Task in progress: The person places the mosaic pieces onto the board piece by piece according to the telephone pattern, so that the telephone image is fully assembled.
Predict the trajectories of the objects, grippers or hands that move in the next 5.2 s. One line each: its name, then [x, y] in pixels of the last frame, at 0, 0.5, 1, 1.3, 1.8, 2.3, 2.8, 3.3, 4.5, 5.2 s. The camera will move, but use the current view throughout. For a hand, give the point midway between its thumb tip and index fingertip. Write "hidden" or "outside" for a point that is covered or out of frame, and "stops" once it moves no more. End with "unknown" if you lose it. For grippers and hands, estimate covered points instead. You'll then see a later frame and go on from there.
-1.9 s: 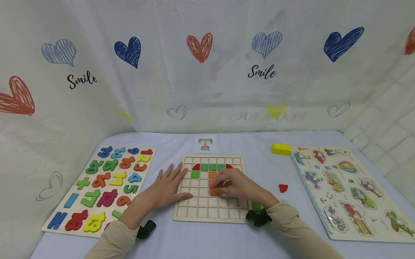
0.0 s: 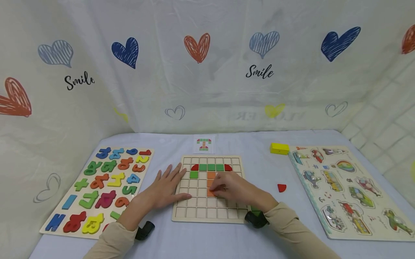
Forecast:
red quarter-circle tile: [281, 188] [281, 188] [281, 188] [283, 188] [283, 189] [282, 189] [277, 189] [275, 188] [278, 190] [272, 186]
right hand: [218, 195] [247, 192] [280, 191] [284, 192] [285, 191] [286, 191] [284, 192] [281, 191] [283, 193] [274, 190]

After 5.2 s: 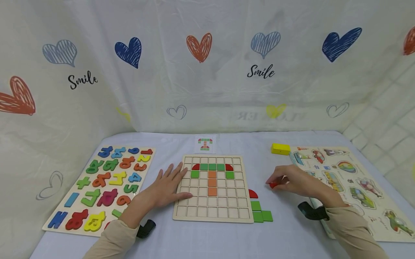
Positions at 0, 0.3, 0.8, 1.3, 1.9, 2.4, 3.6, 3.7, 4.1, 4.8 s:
red quarter-circle tile: [273, 185] [262, 181] [238, 182] [232, 185] [227, 187] [223, 189] [222, 192] stops
right hand: [275, 189] [264, 186] [241, 185] [236, 190] [230, 192] [226, 193] [224, 191] [225, 191] [225, 192] [241, 189]

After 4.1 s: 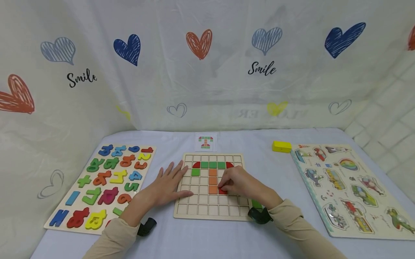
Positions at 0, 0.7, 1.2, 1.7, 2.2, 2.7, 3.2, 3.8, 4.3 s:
red quarter-circle tile: [254, 194] [254, 194] [253, 191] [254, 188] [255, 186] [258, 187] [250, 175] [226, 174] [207, 184]
right hand: [225, 190] [241, 187] [256, 193] [257, 191] [258, 191] [261, 190] [254, 180] [228, 178] [211, 185]

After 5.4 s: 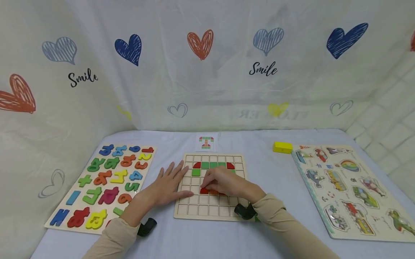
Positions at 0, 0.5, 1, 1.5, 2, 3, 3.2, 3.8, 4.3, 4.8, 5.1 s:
green square tile: [257, 205] [257, 205] [257, 205] [257, 205] [257, 205] [258, 205] [259, 205] [243, 187] [212, 191] [204, 198] [204, 199]
right hand: [209, 190] [208, 191] [210, 192] [245, 195] [263, 204] [263, 206] [264, 206] [247, 189] [217, 192] [209, 197] [209, 199]

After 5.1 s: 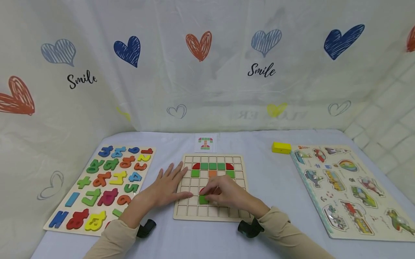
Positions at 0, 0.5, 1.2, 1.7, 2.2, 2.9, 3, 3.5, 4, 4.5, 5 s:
green square tile: [259, 216] [259, 216] [259, 216] [259, 216] [259, 216] [259, 215] [260, 216] [260, 210] [251, 202] [219, 196] [213, 200]
right hand: [208, 199] [208, 200] [210, 201] [231, 202] [261, 213] [263, 219] [263, 219] [264, 212] [256, 203] [225, 198] [218, 200]

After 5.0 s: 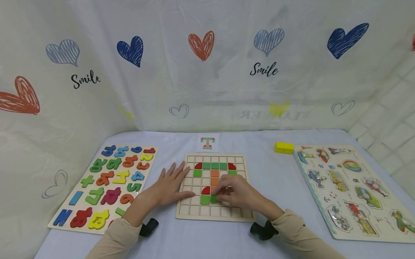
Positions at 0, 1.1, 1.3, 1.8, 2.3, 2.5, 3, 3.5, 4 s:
right hand: [220, 199] [220, 200] [220, 201] [225, 196] [263, 206] [275, 214] [278, 218] [277, 218] [274, 216]

